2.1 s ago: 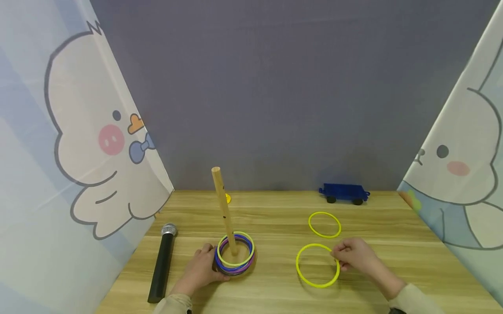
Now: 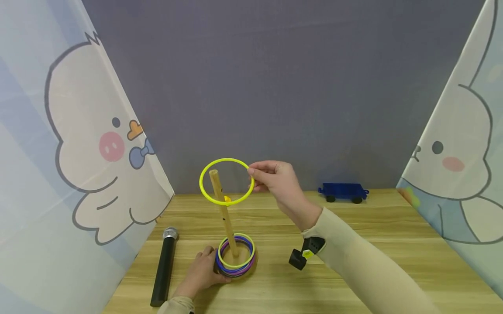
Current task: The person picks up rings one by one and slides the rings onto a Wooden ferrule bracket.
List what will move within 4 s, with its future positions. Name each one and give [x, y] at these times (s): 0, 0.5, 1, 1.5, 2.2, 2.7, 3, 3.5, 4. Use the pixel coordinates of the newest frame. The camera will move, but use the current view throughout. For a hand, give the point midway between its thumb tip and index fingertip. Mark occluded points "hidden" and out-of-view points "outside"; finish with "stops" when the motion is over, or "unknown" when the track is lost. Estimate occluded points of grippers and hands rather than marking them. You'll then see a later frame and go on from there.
yellow plastic ring: [227, 181] [230, 204] [239, 232] [236, 249] [245, 247] stops
yellow plastic ring: [324, 223] [324, 223] [324, 223] [324, 223] [324, 223] [324, 226] [320, 242] [321, 262] [301, 251]
right hand: [247, 171] [247, 191] [254, 224] [252, 242] [299, 242] [332, 246] [339, 255] [339, 262] [318, 245]

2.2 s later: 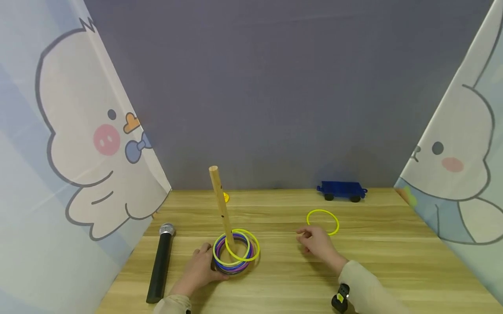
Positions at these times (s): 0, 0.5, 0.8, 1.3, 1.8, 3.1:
yellow plastic ring: [323, 222] [323, 225] [319, 241] [320, 261] [301, 251] [242, 197]
right hand: [298, 240] [331, 244] [338, 254] [337, 261] [317, 244] [264, 189]

